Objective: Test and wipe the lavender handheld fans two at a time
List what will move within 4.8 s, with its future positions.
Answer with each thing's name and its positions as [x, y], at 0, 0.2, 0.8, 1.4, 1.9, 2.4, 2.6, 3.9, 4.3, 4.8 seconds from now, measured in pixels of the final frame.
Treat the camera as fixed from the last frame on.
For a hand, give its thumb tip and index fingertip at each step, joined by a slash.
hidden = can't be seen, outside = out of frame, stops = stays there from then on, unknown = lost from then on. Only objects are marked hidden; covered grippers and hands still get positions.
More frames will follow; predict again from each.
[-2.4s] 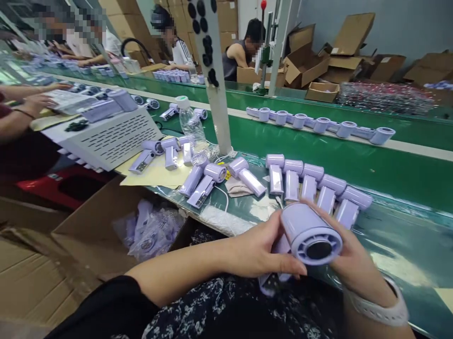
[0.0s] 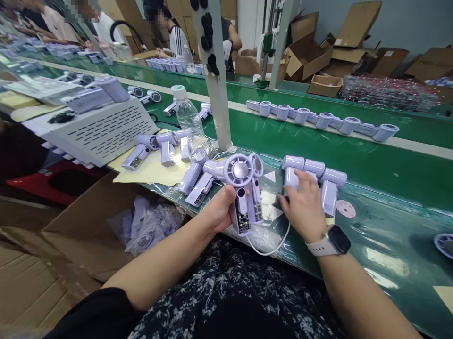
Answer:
lavender handheld fan: [239, 190] [224, 184] [225, 180] [214, 184] [213, 200] [173, 201] [180, 212] [220, 219] [317, 231] [313, 217]
lavender handheld fan: [255, 186] [237, 177] [243, 170] [232, 173] [232, 179] [193, 188] [197, 204] [233, 195] [234, 190] [259, 200]
white charging cable: [270, 252] [259, 258] [238, 279] [238, 280] [243, 274] [262, 260] stops
off-white wiping cloth: hidden hidden hidden hidden hidden [236, 192] [234, 178] [229, 171] stops
left hand: [234, 187]/[247, 198] [209, 178]/[233, 189] [200, 171]/[239, 185] [186, 169]/[230, 189] [186, 201]/[232, 208] [140, 195]/[195, 211] [161, 197]/[202, 221] [195, 222]/[231, 228] [227, 186]/[246, 197] [271, 231]/[265, 203]
right hand: [280, 194]/[276, 194] [278, 204]/[271, 209] [250, 222]/[246, 240] [245, 231]/[244, 246] [252, 222]/[251, 250] [246, 190]/[241, 193] [237, 169]/[235, 175] [242, 211]/[234, 197] [304, 254]/[304, 235] [307, 230]/[297, 218]

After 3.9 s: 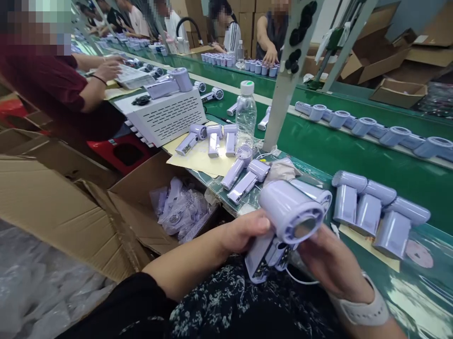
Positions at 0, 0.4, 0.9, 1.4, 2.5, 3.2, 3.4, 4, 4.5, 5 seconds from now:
lavender handheld fan: [280, 226] [404, 276] [400, 258] [374, 245] [380, 251] [385, 253] [380, 259] [403, 276] [412, 277] [387, 267]
lavender handheld fan: [311, 207] [301, 199] [330, 218] [330, 219] [325, 217] [320, 217] [327, 228] [343, 239] [342, 239] [346, 247]
left hand: [273, 228]/[294, 240] [299, 195]/[308, 209] [353, 261]/[331, 221] [352, 258]/[328, 220] [346, 241]/[323, 220] [348, 240]/[315, 212] [331, 215]/[315, 213] [364, 256]/[345, 241] [354, 261]/[339, 223] [358, 266]/[325, 218]
right hand: [304, 224]/[287, 203] [382, 299]/[376, 273] [391, 272]/[370, 250] [366, 259]/[348, 237] [375, 256]/[350, 244] [392, 260]/[362, 247] [405, 255]/[361, 239] [410, 259]/[381, 263] [441, 268]/[405, 251] [388, 254]/[381, 224]

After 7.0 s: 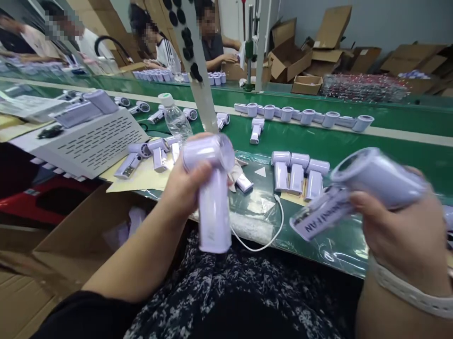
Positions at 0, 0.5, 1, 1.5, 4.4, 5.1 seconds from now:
lavender handheld fan: hidden [317, 194] [311, 204] [363, 205] hidden hidden
lavender handheld fan: [212, 186] [278, 289] [282, 292] [260, 280] hidden [438, 210]
lavender handheld fan: hidden hidden hidden hidden [256, 121] [226, 194]
lavender handheld fan: hidden hidden hidden hidden [240, 123] [246, 185]
left hand: [218, 174]/[222, 147] [272, 279]/[293, 275] [280, 291]/[295, 278] [273, 294]/[289, 253] [232, 188]/[234, 180] [229, 201]/[241, 196]

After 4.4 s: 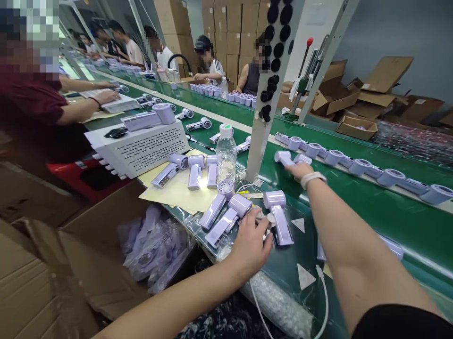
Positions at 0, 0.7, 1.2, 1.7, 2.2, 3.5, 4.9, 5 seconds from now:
lavender handheld fan: [303, 162] [272, 262] [274, 241] [313, 278] [288, 262] [227, 266] [327, 266] [344, 271]
lavender handheld fan: [285, 159] [298, 256] [310, 243] [353, 278] [324, 255] [253, 261] [261, 236] [270, 241]
white charging cable: [325, 306] outside outside outside outside outside stops
off-white wiping cloth: [266, 224] hidden hidden hidden hidden [271, 219] [286, 268] [286, 268]
left hand: [266, 237]/[269, 225] [279, 280]/[286, 265] [274, 242]/[285, 237] [288, 265]/[323, 282] [258, 242]/[300, 270] [199, 253]/[238, 275] [261, 253]/[263, 245] [268, 239]/[276, 248]
right hand: [282, 166]/[287, 166] [323, 275]/[323, 280] [316, 314]/[317, 329] outside outside [269, 222]/[261, 228] [302, 313]/[302, 275] [328, 306]/[322, 278]

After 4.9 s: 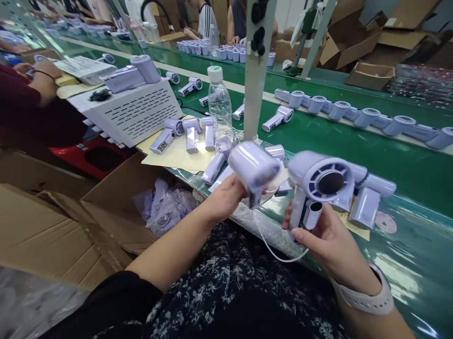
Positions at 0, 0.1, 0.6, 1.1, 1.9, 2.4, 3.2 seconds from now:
lavender handheld fan: [315, 191] [331, 194] [338, 209] [333, 211] [333, 215] [338, 217] [356, 235]
lavender handheld fan: [253, 173] [263, 179] [301, 199] [290, 197] [287, 195] [290, 198] [302, 218]
left hand: [252, 182]/[257, 184] [260, 175]/[269, 187] [319, 233]/[303, 208] [307, 230]/[295, 206] [299, 213]/[289, 202] [306, 217]/[290, 201] [331, 242]/[319, 217]
right hand: [290, 226]/[292, 203] [313, 220]/[310, 205] [327, 230]/[317, 212] [326, 227]/[311, 222] [329, 224]/[314, 223] [333, 226]/[319, 225] [368, 224]/[344, 235]

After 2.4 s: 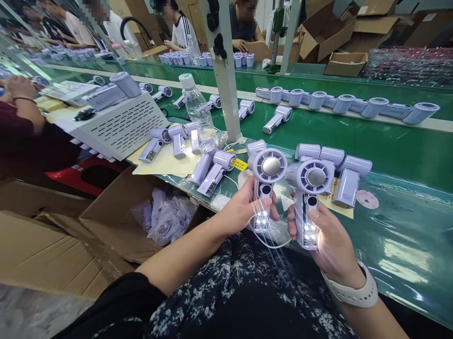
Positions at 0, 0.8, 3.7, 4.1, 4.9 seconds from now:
lavender handheld fan: [310, 198] [319, 209] hidden hidden hidden
lavender handheld fan: [266, 186] [272, 201] [214, 174] [197, 209] [185, 203]
clear plastic bottle: [197, 105] [197, 105] [197, 105] [197, 105] [251, 194]
left hand: [278, 200]/[269, 190] [290, 217]/[291, 199] [221, 156]/[210, 132] [202, 203]/[196, 180] [182, 200]/[186, 172]
right hand: [305, 206]/[296, 207] [329, 198]/[309, 211] unknown

